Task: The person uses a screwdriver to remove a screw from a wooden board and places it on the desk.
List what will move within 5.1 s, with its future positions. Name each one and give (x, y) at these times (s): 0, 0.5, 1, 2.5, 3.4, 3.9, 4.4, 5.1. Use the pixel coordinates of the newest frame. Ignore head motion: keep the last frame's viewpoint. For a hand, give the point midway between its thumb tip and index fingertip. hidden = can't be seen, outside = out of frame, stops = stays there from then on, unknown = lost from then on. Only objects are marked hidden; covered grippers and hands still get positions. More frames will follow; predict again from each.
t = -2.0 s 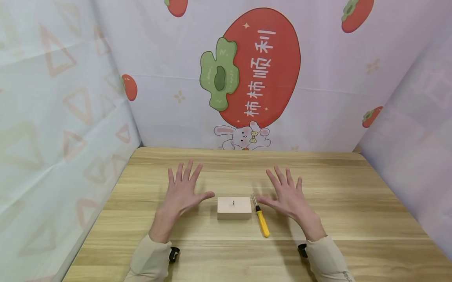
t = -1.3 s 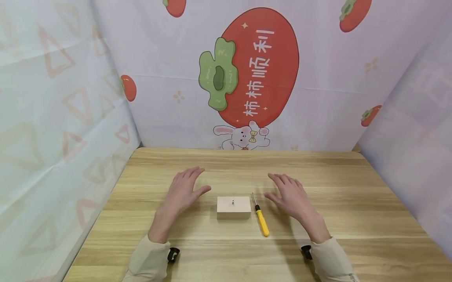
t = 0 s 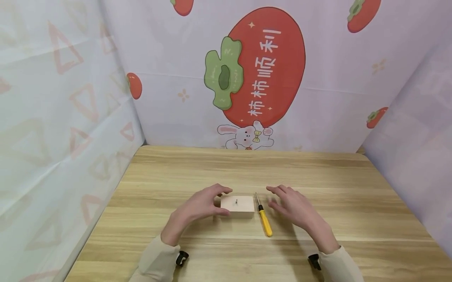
yellow-handled screwdriver: (263, 217) (263, 217) (263, 216) (264, 214) (260, 191) (248, 183) (239, 183) (237, 183)
right hand: (269, 198) (265, 209) (265, 221) (264, 219) (258, 193) (248, 181) (239, 181) (235, 179)

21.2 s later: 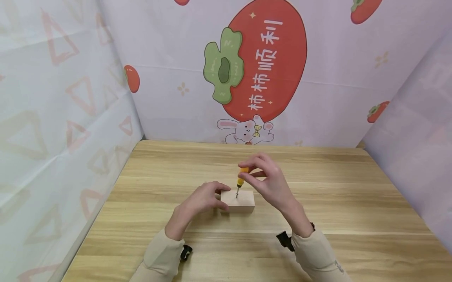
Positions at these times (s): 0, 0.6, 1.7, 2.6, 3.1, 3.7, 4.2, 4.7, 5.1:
yellow-handled screwdriver: (241, 180) (241, 179) (240, 179) (240, 178) (241, 179) (241, 179) (240, 179) (244, 177) (251, 176)
right hand: (240, 173) (239, 171) (238, 172) (239, 170) (239, 172) (238, 171) (236, 171) (243, 170) (250, 171)

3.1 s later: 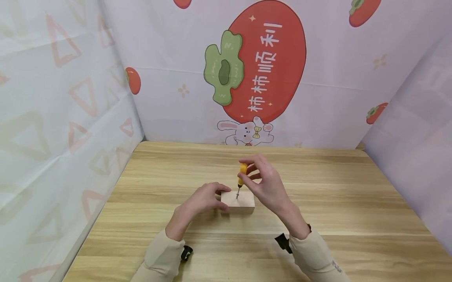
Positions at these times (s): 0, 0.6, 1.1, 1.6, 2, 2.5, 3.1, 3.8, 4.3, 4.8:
yellow-handled screwdriver: (241, 179) (241, 179) (241, 180) (245, 178) (251, 176) (264, 179) (271, 185) (272, 198) (270, 203) (270, 208)
right hand: (239, 172) (239, 172) (236, 172) (243, 170) (250, 171) (263, 175) (268, 188) (272, 203) (271, 209) (271, 217)

